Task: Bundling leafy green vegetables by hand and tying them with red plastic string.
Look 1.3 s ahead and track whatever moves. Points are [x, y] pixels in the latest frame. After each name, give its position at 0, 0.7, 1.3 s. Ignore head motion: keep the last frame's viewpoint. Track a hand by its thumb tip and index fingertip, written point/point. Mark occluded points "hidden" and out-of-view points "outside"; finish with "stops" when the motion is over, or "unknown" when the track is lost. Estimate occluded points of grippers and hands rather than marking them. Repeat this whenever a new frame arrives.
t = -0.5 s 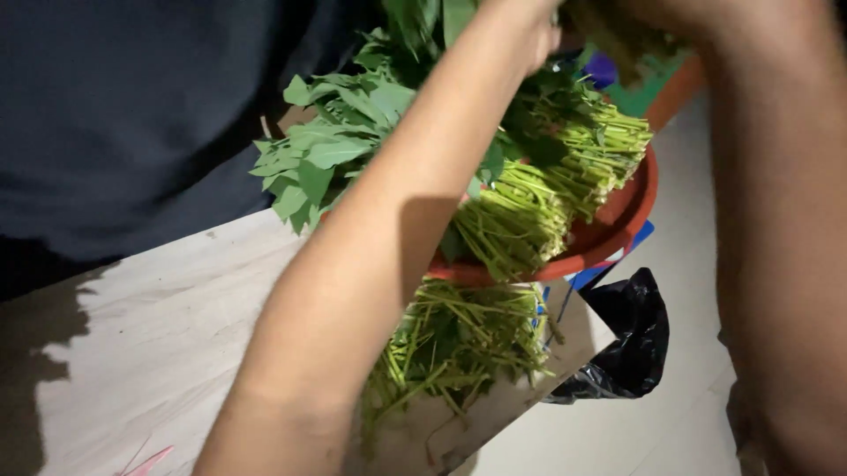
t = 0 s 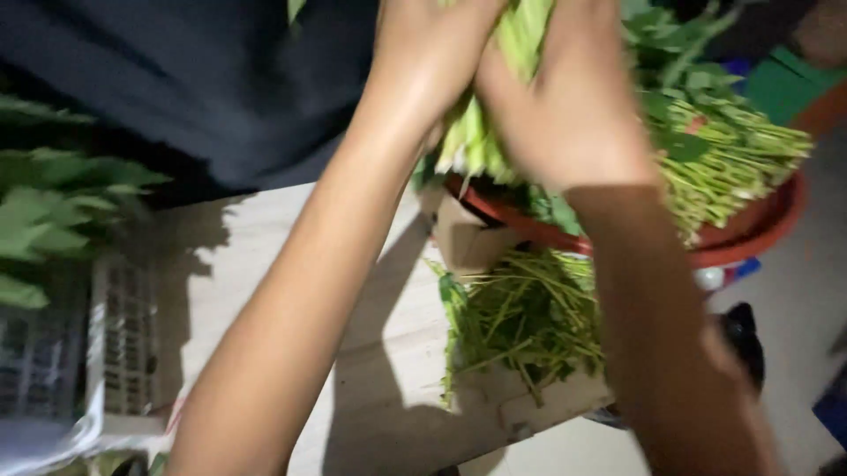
bunch of leafy greens tied with red string: [513, 46] [328, 268] [331, 277]
left hand: [493, 49]/[437, 35] [357, 330]/[328, 321] [358, 345]/[330, 340]
right hand: [487, 33]/outside [349, 359]/[366, 341] [354, 371]/[374, 332]

